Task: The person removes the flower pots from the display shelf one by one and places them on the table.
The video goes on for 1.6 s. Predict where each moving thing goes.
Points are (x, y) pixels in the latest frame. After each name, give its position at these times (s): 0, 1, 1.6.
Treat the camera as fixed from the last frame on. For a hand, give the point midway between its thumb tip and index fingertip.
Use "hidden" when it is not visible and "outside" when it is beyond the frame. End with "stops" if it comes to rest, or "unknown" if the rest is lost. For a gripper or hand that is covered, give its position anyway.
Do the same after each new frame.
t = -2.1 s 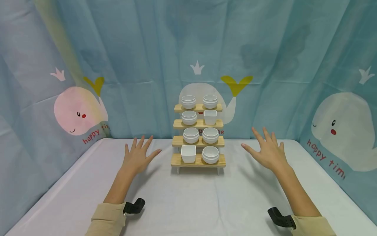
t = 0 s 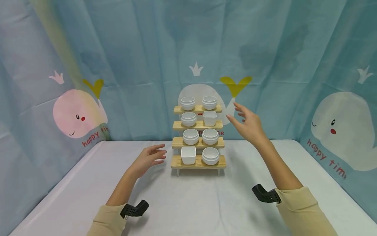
left hand: (161, 149) (164, 155) (166, 156)
right hand: (228, 110) (208, 102) (199, 99)

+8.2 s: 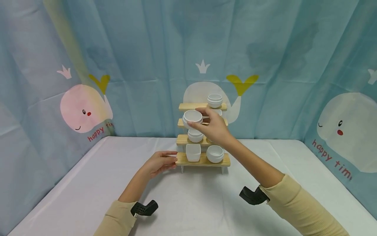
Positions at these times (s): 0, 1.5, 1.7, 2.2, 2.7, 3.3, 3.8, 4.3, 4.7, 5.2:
round white flower pot: (193, 119) (194, 142) (193, 145) (193, 150) (191, 156) (190, 163) (188, 168) (186, 173) (186, 176) (187, 178)
right hand: (188, 117) (190, 140) (190, 143) (189, 149) (187, 156) (185, 162) (184, 167) (182, 172) (182, 175) (182, 178)

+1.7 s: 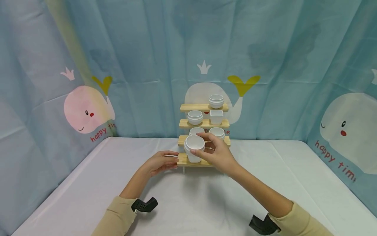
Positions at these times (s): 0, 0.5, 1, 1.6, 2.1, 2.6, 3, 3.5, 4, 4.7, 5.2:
round white flower pot: (194, 146) (194, 151) (192, 157) (191, 163) (189, 168) (187, 174) (187, 177) (188, 179) (187, 182) stops
right hand: (191, 144) (190, 150) (188, 156) (186, 162) (185, 168) (183, 173) (183, 176) (183, 179) (183, 182) stops

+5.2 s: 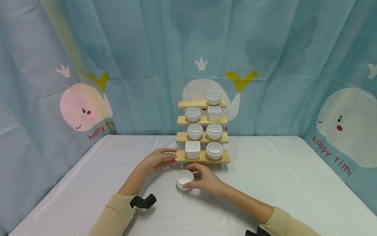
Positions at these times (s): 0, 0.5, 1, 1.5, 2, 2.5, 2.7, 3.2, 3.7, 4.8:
right hand: (180, 178) (182, 175) (182, 174) (183, 169) (186, 165) (189, 160) (191, 158) (196, 151) (203, 143) (219, 130)

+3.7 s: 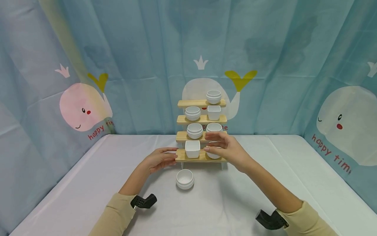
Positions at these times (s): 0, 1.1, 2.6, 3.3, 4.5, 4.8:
right hand: (203, 142) (218, 130) (224, 117) (223, 107) (220, 98) (220, 96)

